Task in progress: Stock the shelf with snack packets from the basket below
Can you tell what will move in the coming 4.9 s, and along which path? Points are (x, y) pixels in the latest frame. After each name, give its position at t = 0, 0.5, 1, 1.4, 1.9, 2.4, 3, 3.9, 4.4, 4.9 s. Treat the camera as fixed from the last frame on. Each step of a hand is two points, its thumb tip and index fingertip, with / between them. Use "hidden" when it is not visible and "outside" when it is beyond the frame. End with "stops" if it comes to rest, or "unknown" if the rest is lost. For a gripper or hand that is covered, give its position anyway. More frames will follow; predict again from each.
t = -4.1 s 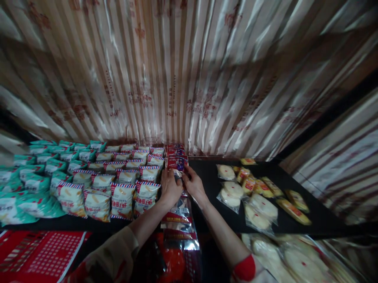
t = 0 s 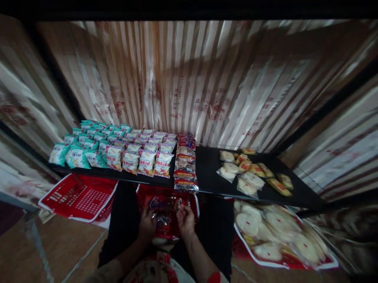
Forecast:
red and silver foil snack packet: (163, 210) (161, 206) (152, 203) (168, 198) (193, 189) (197, 168) (188, 164) stops
left hand: (152, 219)/(155, 211) (150, 203)/(152, 205) unknown
right hand: (183, 204)/(183, 207) (179, 203)/(179, 207) (153, 219)/(156, 198) (171, 203)/(165, 201) (201, 177)/(197, 176) (202, 155)/(201, 154) (194, 153)/(195, 150) (192, 152)/(195, 147) (191, 151)/(193, 146) (195, 154)/(198, 150)

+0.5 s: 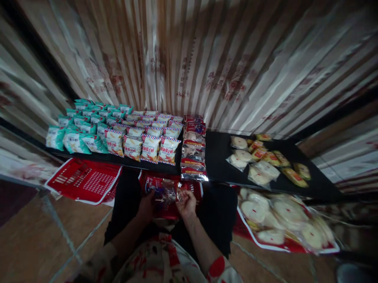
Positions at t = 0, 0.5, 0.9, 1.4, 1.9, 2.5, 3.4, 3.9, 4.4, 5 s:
red and silver foil snack packet: (166, 193) (157, 192) (175, 191) (206, 184) (209, 158) (197, 152) stops
right hand: (185, 191)/(185, 195) (159, 207)/(161, 188) (179, 197)/(172, 192) (217, 172)/(210, 168) (217, 144)/(215, 142) (205, 139)/(205, 136) (202, 139)/(205, 132) (201, 138)/(204, 131) (206, 141)/(209, 136) (188, 130)/(190, 126)

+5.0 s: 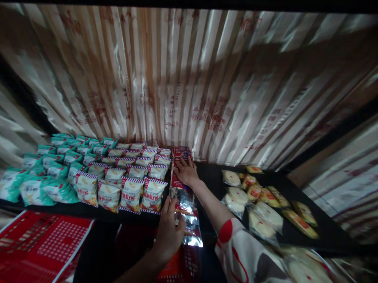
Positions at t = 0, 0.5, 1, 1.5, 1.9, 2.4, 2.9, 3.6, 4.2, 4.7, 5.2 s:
left hand: (181, 218)/(176, 201) (179, 217)/(176, 202) (180, 215)/(176, 203) (175, 212)/(172, 199) (176, 212)/(174, 201) (177, 199)/(181, 192) (191, 163)/(187, 156) (190, 165)/(185, 159) (189, 164)/(185, 159) stops
right hand: (174, 168)/(176, 162) (176, 167)/(177, 161) (189, 179)/(197, 169) (187, 181)/(195, 170) (183, 185)/(199, 170) (183, 185)/(199, 170) (184, 185)/(198, 171) (201, 180)/(194, 178) (199, 181)/(192, 177) (200, 171)/(194, 168) (193, 161)/(184, 160)

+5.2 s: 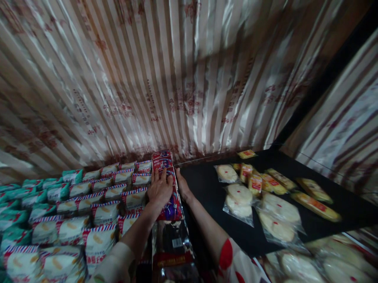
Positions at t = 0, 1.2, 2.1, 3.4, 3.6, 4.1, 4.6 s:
right hand: (178, 169)/(169, 169) (193, 191)/(179, 185) (184, 195)/(180, 182) (181, 192)/(176, 179) (181, 191)/(174, 178) (181, 190)/(173, 179) (182, 175)/(175, 168)

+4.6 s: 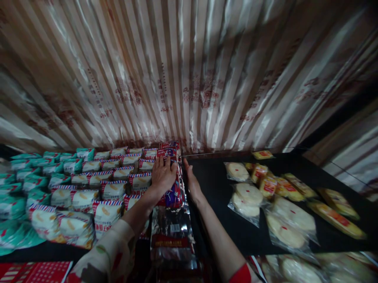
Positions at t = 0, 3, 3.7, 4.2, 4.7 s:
left hand: (175, 163)/(168, 157) (145, 276)/(149, 273) outside outside outside

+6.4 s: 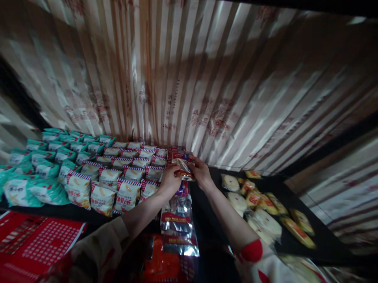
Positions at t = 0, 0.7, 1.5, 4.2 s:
red and silver foil snack packet: (183, 167) (178, 160) (177, 158) (182, 157)
left hand: (178, 174)/(183, 169) (176, 166)/(178, 162) (180, 165)/(181, 165) (144, 261)/(143, 259)

